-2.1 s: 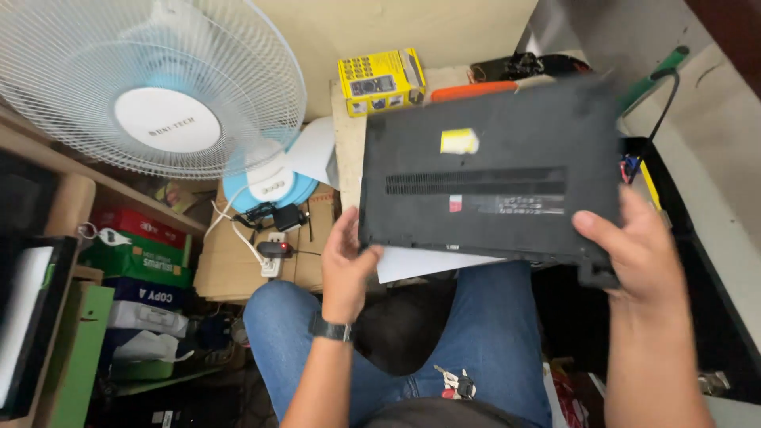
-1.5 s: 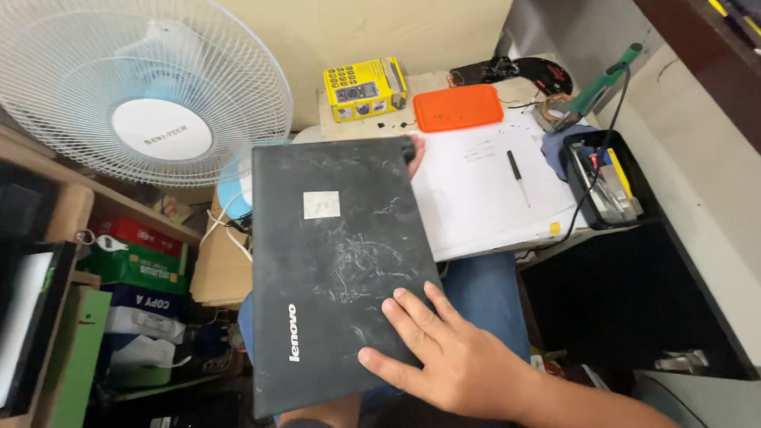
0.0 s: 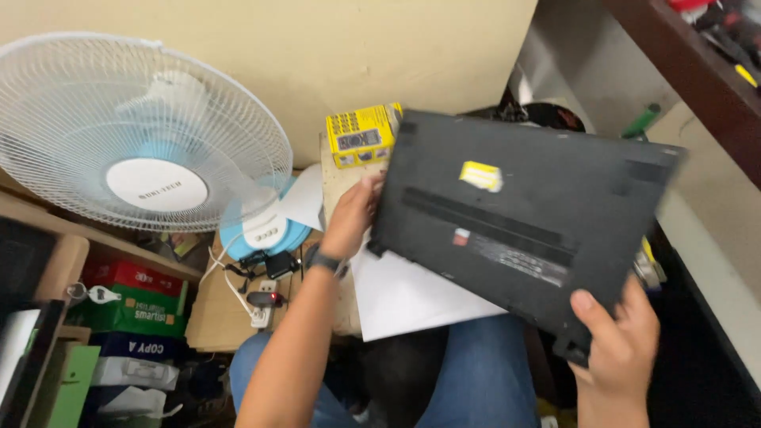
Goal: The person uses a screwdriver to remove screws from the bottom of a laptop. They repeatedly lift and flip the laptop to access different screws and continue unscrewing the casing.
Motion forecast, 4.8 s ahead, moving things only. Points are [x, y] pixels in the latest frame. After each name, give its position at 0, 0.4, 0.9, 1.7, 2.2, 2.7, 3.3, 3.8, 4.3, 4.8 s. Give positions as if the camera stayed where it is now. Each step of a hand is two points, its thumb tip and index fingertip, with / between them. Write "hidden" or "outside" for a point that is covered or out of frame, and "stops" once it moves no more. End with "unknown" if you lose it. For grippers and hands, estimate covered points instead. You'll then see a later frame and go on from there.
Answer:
black Lenovo laptop: [514, 224] [403, 274] [411, 255] [409, 264] stops
small black screwdriver: [527, 226] [527, 226] [527, 226] [528, 222] [540, 263] [519, 274] [521, 272] [524, 270] [524, 273] [545, 273]
left hand: [367, 178]/[389, 176] [326, 292]/[315, 281] [335, 267]/[323, 261] [311, 283]/[314, 276] [359, 283]/[365, 277] [507, 287]/[515, 274] [513, 288]/[509, 286] [515, 285]/[514, 281] [507, 305]/[504, 268] [511, 307]/[505, 270]
right hand: [580, 291]/[591, 252] [474, 271]/[486, 255] [477, 247]/[498, 236] [537, 236]/[539, 219] [528, 276]/[576, 232] [514, 280]/[530, 251] [525, 264]/[519, 259] [539, 260]/[526, 250] [510, 279]/[517, 261] [528, 279]/[532, 259]

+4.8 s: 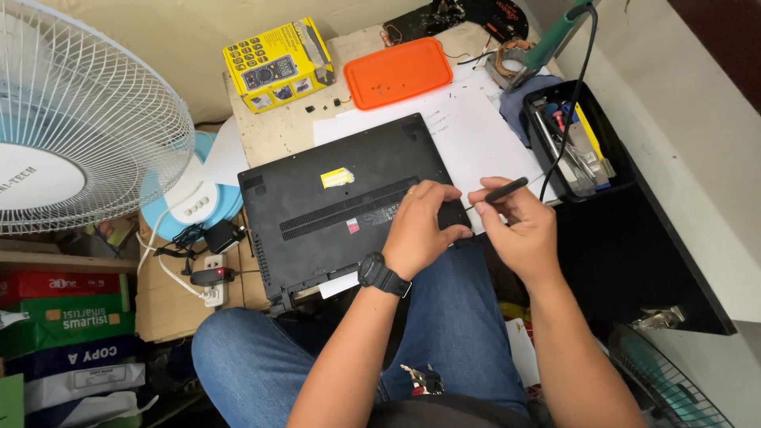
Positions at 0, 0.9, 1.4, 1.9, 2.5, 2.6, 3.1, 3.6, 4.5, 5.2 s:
black Lenovo laptop: [350, 209] [350, 209] [350, 209] [350, 209] [350, 209] [350, 209] [350, 209] [350, 209] [339, 206] [314, 217]
small black screwdriver: [497, 194] [481, 199] [485, 201] [493, 192] [289, 243] [264, 256] [273, 246] [330, 240] [313, 200] [233, 222]
left hand: [467, 236]/[457, 198] [466, 235]/[458, 199] [464, 234]/[458, 199] [466, 234]/[457, 196] [278, 305]/[239, 283] [286, 305]/[246, 282] [292, 301]/[262, 275] [290, 303]/[264, 275] [287, 263]/[244, 243] [239, 241]/[240, 222]
right hand: [481, 203]/[482, 182] [469, 207]/[470, 191] [460, 214]/[466, 198] [477, 204]/[480, 177] [291, 258]/[300, 193] [273, 268]/[269, 209] [287, 257]/[279, 200] [334, 253]/[348, 186] [315, 216]/[328, 154] [247, 227]/[225, 193]

